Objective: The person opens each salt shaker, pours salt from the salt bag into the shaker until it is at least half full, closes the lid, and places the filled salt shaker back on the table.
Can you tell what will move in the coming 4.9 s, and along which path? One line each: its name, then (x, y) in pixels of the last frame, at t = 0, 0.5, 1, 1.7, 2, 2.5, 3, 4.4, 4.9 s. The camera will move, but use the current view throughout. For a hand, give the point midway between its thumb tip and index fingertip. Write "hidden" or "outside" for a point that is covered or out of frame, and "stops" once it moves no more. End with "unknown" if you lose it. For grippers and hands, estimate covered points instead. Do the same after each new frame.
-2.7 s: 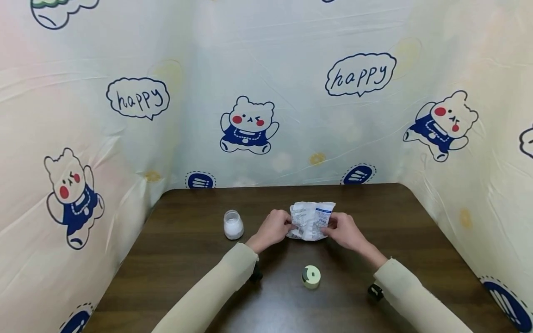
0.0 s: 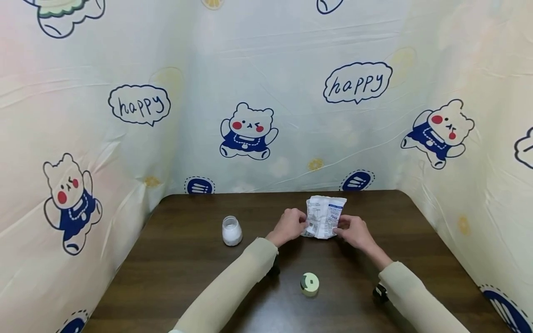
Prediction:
left hand: (302, 224) (300, 223) (288, 231) (263, 249) (252, 254) (232, 247) (218, 230) (225, 233) (223, 234)
right hand: (327, 227) (328, 225) (328, 233) (307, 270) (300, 282) (299, 287) (295, 286) stops

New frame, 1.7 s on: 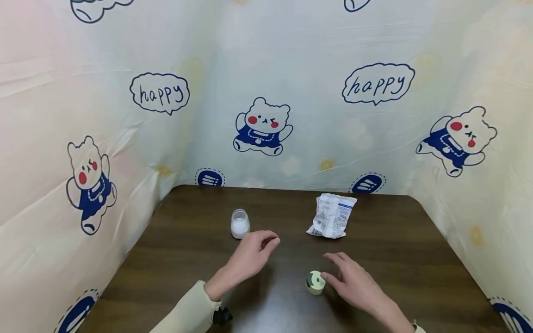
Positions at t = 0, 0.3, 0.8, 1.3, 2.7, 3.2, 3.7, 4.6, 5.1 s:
pale green shaker lid: (316, 282) (316, 282) (316, 282) (315, 281) (314, 281) (314, 281) (313, 281) (311, 276) (303, 261)
left hand: (272, 244) (262, 247) (242, 239) (228, 222) (234, 226) (232, 226) (234, 226) stops
right hand: (314, 267) (307, 279) (305, 284) (301, 282) (300, 283) (300, 283) (300, 284) (298, 275) (289, 261)

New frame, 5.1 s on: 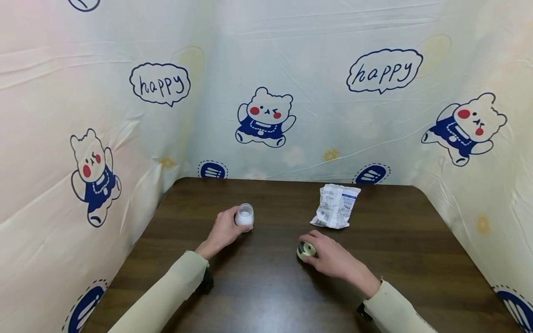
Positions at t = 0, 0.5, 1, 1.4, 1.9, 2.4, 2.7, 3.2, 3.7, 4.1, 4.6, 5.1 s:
pale green shaker lid: (306, 251) (287, 232) (273, 218) (259, 209) (252, 208) stops
right hand: (293, 251) (275, 231) (259, 219) (247, 210) (240, 209) stops

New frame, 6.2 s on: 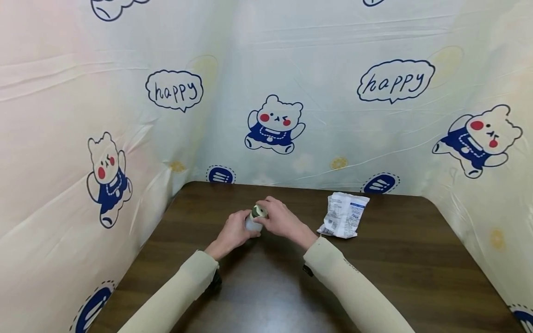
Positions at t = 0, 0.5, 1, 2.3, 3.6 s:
right hand: (246, 213) (245, 213) (245, 212) (242, 213) (277, 236)

